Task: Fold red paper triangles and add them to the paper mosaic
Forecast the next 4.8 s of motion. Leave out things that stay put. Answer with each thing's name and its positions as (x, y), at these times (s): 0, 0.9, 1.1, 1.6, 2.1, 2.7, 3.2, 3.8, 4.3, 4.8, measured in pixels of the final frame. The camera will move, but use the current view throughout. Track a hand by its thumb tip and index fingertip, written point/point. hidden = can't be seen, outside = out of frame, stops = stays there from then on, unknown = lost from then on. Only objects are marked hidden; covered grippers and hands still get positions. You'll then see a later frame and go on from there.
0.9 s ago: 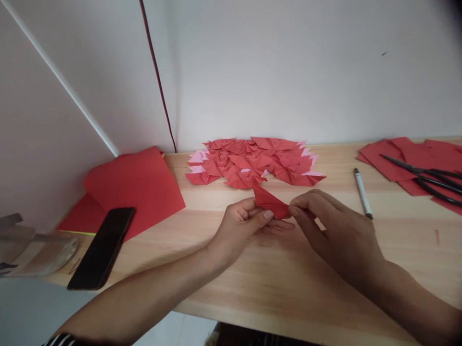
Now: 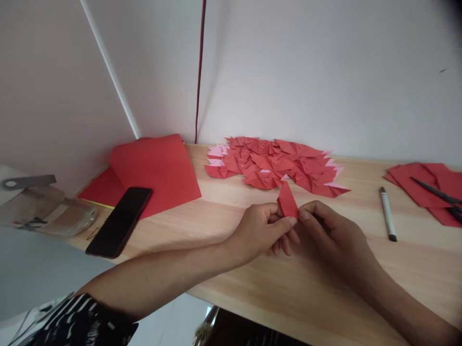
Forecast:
small folded red paper: (288, 203) (294, 204) (294, 204) (297, 211) (296, 212) (297, 210) (299, 216) (296, 214) stops
left hand: (302, 218)/(295, 225) (290, 213)/(289, 224) (292, 213)/(288, 225) (294, 221)/(291, 230) (290, 220)/(288, 227) (289, 210)/(290, 218) (290, 217)/(291, 225) (294, 215)/(293, 215) (286, 203)/(285, 218) (292, 208)/(288, 204)
right hand: (301, 213)/(303, 226) (294, 219)/(297, 232) (296, 217)/(298, 228) (313, 204)/(311, 195) (312, 202)/(311, 203) (313, 203)/(307, 193) (306, 206)/(299, 211) (305, 209)/(300, 212) (303, 214)/(302, 204) (303, 213)/(307, 207)

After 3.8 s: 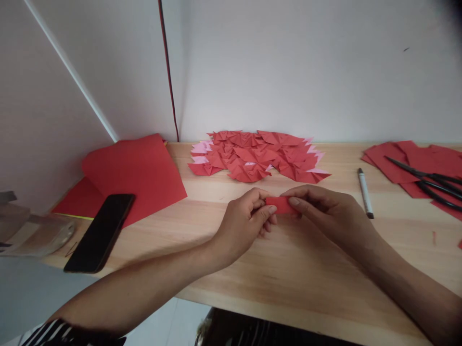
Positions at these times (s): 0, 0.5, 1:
left hand: (276, 206)/(277, 206) (268, 195)/(269, 209) (274, 199)/(271, 196)

